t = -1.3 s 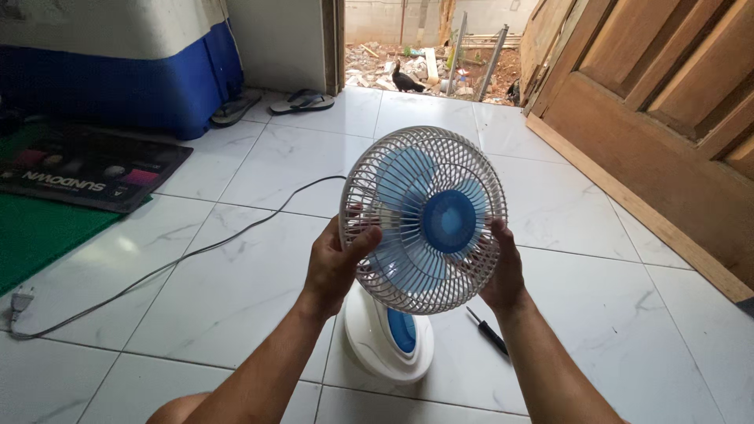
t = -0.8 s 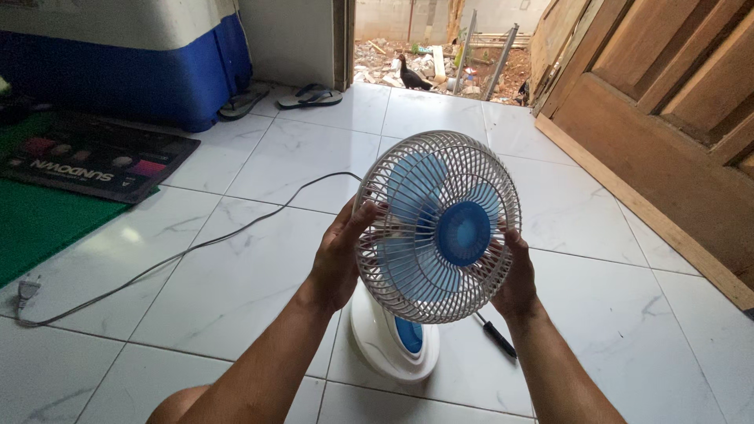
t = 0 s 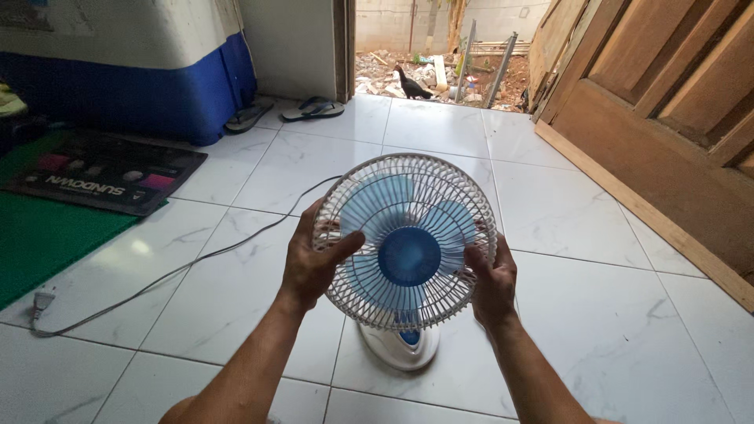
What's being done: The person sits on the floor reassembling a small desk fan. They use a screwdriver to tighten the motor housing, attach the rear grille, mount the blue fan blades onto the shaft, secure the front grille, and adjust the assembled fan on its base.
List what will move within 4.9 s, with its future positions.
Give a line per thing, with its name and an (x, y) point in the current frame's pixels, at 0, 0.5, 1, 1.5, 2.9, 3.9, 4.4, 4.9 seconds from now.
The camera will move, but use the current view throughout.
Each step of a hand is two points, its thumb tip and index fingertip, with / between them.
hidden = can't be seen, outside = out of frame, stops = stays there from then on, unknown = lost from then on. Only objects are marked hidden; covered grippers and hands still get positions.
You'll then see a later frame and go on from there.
small white desk fan with blue blades: (403, 253) (408, 241) (415, 243) (402, 237) (420, 247) (422, 247) stops
left hand: (362, 238)/(334, 195) (392, 209)/(345, 181) (404, 264)/(378, 189) (375, 274)/(380, 216) (389, 266)/(378, 227) (390, 269)/(370, 217) (394, 273)/(380, 216) (389, 275)/(378, 218)
right hand: (471, 247)/(474, 229) (443, 264)/(502, 225) (474, 273)/(483, 212) (449, 276)/(457, 220) (451, 208)/(462, 157) (458, 199)/(475, 165) (462, 230)/(495, 179) (453, 234)/(487, 179)

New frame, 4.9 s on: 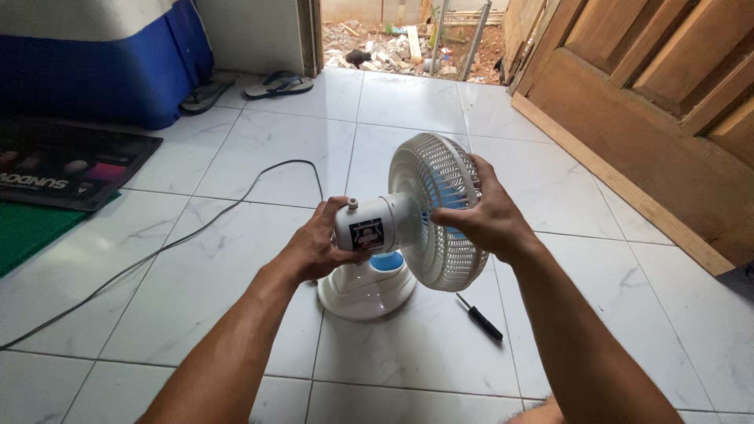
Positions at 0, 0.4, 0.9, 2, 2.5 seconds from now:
left hand: (368, 265)/(354, 204) (367, 264)/(352, 201) (359, 245)/(342, 205) (356, 239)/(326, 205) (346, 240)/(330, 215)

